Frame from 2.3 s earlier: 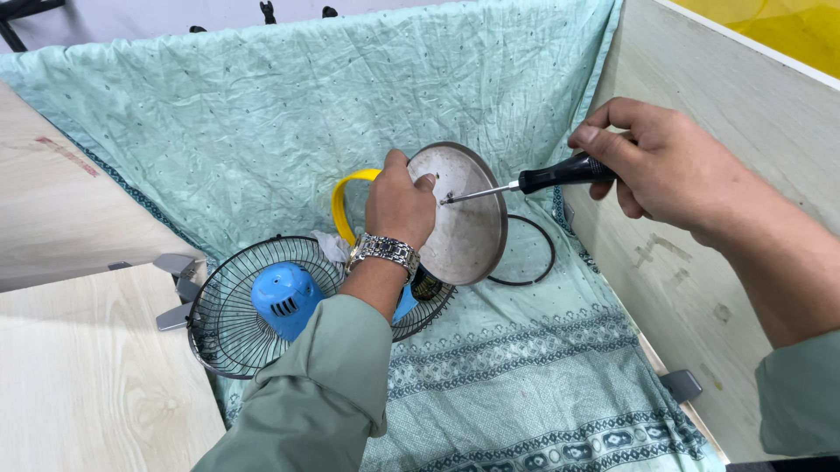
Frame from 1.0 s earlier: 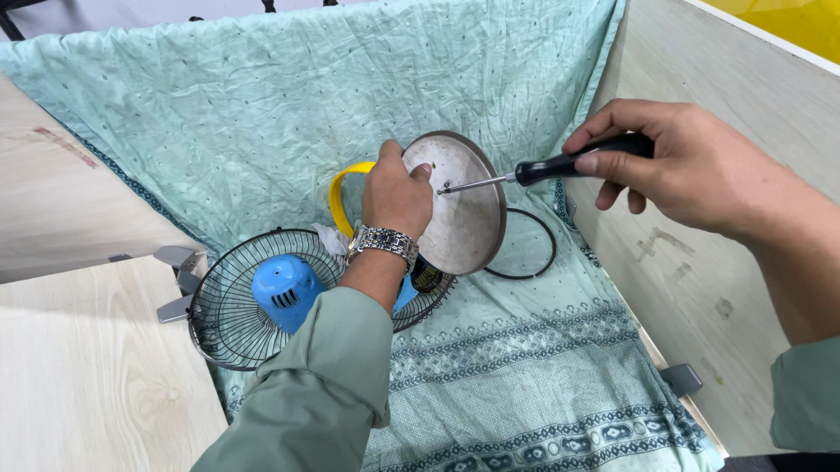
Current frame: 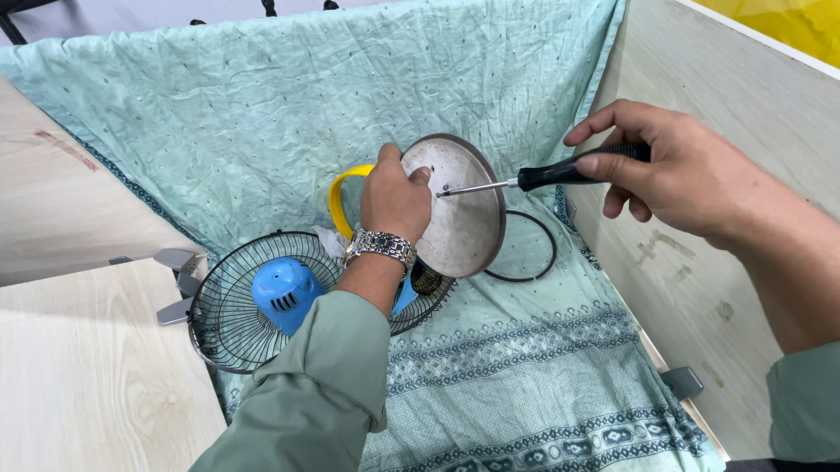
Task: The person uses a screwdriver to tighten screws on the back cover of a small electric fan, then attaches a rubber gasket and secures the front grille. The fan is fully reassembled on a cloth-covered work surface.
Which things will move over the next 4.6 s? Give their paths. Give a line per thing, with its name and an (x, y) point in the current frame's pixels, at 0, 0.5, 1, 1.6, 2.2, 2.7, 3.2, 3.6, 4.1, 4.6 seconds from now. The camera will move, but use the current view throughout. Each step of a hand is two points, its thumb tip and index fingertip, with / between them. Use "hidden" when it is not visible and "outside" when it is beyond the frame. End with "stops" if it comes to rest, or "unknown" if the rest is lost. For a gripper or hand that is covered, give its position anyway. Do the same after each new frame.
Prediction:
right hand: (589, 163)/(576, 145) (588, 162)/(570, 152) (589, 143)/(583, 143) (585, 152)/(575, 136) (583, 149)/(575, 127) (588, 143)/(571, 115) (587, 155)/(574, 124) (593, 142)/(586, 144) (598, 150)/(587, 160) (596, 131)/(591, 154)

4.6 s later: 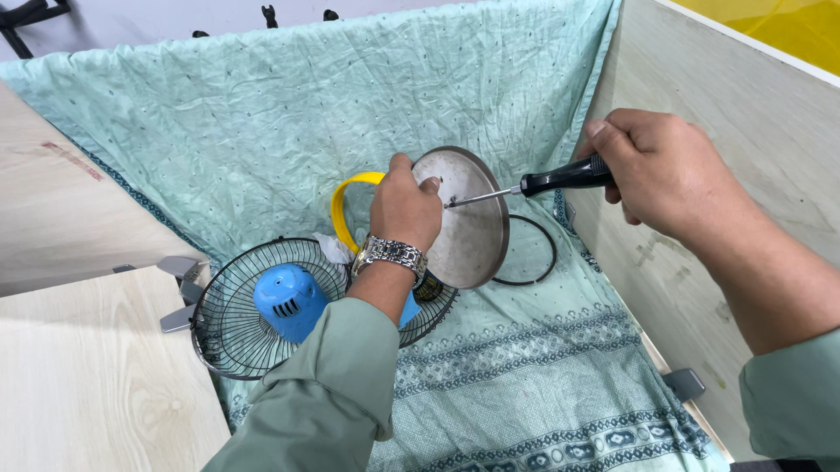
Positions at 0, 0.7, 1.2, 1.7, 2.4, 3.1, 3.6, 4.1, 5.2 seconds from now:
right hand: (596, 138)/(592, 161) (582, 178)/(570, 155) (582, 161)/(574, 144) (577, 165)/(567, 141) (584, 167)/(575, 161) (583, 161)/(567, 144) (583, 165)/(573, 175) (579, 161)/(567, 139) (585, 140)/(569, 163)

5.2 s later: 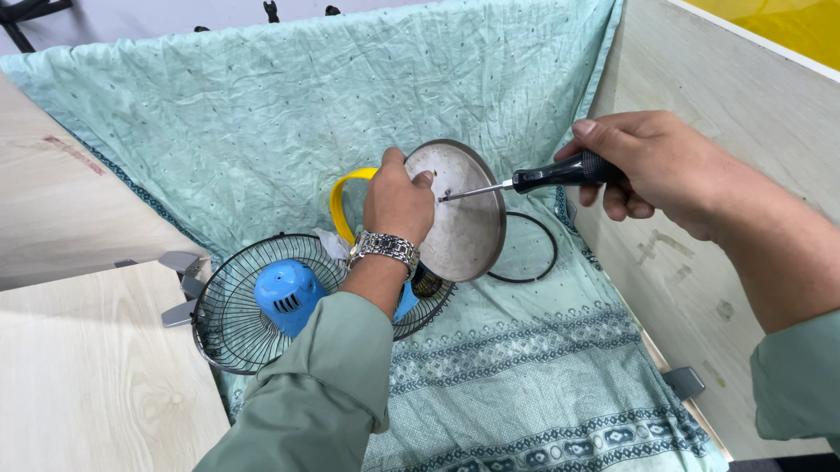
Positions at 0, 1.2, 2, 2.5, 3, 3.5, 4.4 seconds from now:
left hand: (426, 176)/(402, 164) (427, 175)/(403, 166) (425, 171)/(399, 161) (427, 177)/(401, 168) (429, 176)/(403, 167) (430, 177)/(405, 166) (427, 173)/(410, 131)
right hand: (587, 136)/(570, 159) (595, 147)/(581, 145) (579, 163)/(574, 151) (573, 164)/(572, 143) (578, 177)/(566, 136) (584, 163)/(571, 154) (579, 161)/(569, 152)

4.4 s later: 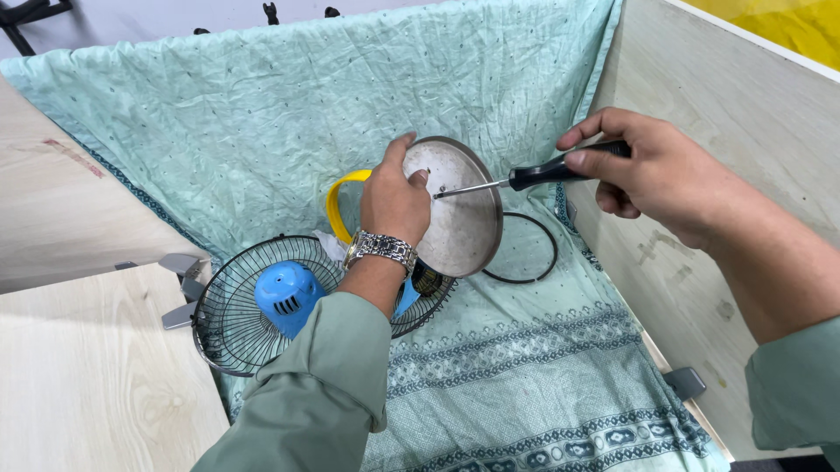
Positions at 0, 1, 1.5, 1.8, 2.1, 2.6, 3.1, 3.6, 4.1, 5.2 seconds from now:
left hand: (424, 174)/(406, 133) (424, 173)/(415, 140) (423, 174)/(412, 142) (424, 174)/(415, 142) (422, 173)/(411, 140) (422, 174)/(412, 141) (424, 174)/(415, 142) stops
right hand: (574, 161)/(564, 152) (581, 140)/(565, 149) (579, 138)/(569, 152) (580, 141)/(567, 147) (568, 157)/(561, 147) (569, 165)/(560, 153) (570, 148)/(564, 150) (571, 148)/(571, 162) (568, 173)/(565, 161) (574, 146)/(571, 162)

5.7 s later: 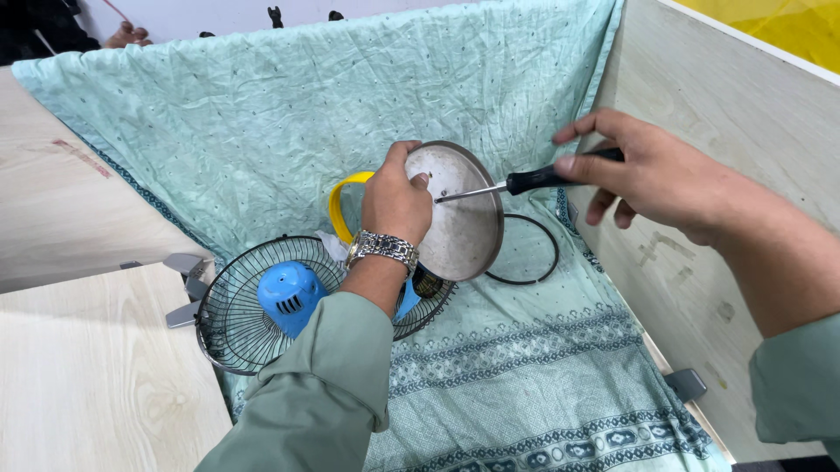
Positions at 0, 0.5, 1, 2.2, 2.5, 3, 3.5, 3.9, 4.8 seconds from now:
black-handled screwdriver: (530, 180) (534, 175) (531, 180) (524, 175) (524, 170) (522, 183) (523, 180) (529, 184) (548, 329)
round metal fan base with yellow arm: (446, 211) (450, 212) (448, 212) (449, 216) (447, 216) (443, 215) (443, 214) (447, 217) (523, 321)
left hand: (425, 174)/(416, 143) (429, 177)/(421, 146) (425, 177)/(415, 146) (427, 181)/(420, 151) (426, 182)/(420, 152) (421, 179)/(412, 148) (422, 181)/(414, 150) (424, 181)/(415, 151) (516, 298)/(514, 273)
right hand: (570, 162)/(566, 152) (571, 167)/(560, 144) (564, 167)/(553, 146) (560, 146)/(561, 149) (560, 151)/(557, 152) (563, 157)/(557, 160) (561, 151)/(561, 157) (564, 150)/(557, 165) (567, 280)/(564, 274)

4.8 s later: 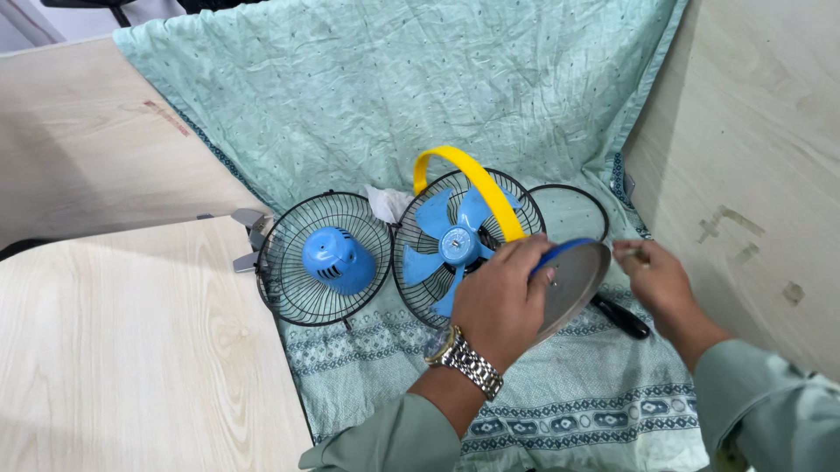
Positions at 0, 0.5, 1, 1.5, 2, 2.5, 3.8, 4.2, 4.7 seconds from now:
round metal fan base with yellow arm: (554, 291) (525, 254) (515, 259) (511, 254) (501, 251) (498, 247) stops
black rubber gasket ring: (564, 220) (554, 220) (553, 174) (467, 150) (366, 351) (400, 249) (419, 227) stops
left hand: (547, 268)/(548, 242) (507, 224)/(498, 205) (499, 231)/(498, 206) (493, 215)/(491, 195) (488, 213)/(482, 197) (481, 206)/(478, 185) (480, 198)/(471, 180) stops
right hand: (612, 253)/(609, 248) (558, 259)/(553, 244) (591, 189)/(592, 185) (607, 148)/(585, 119) (505, 202)/(495, 181) (498, 198)/(493, 178) (495, 185)/(495, 172) (492, 183)/(493, 173) (487, 184)/(485, 175)

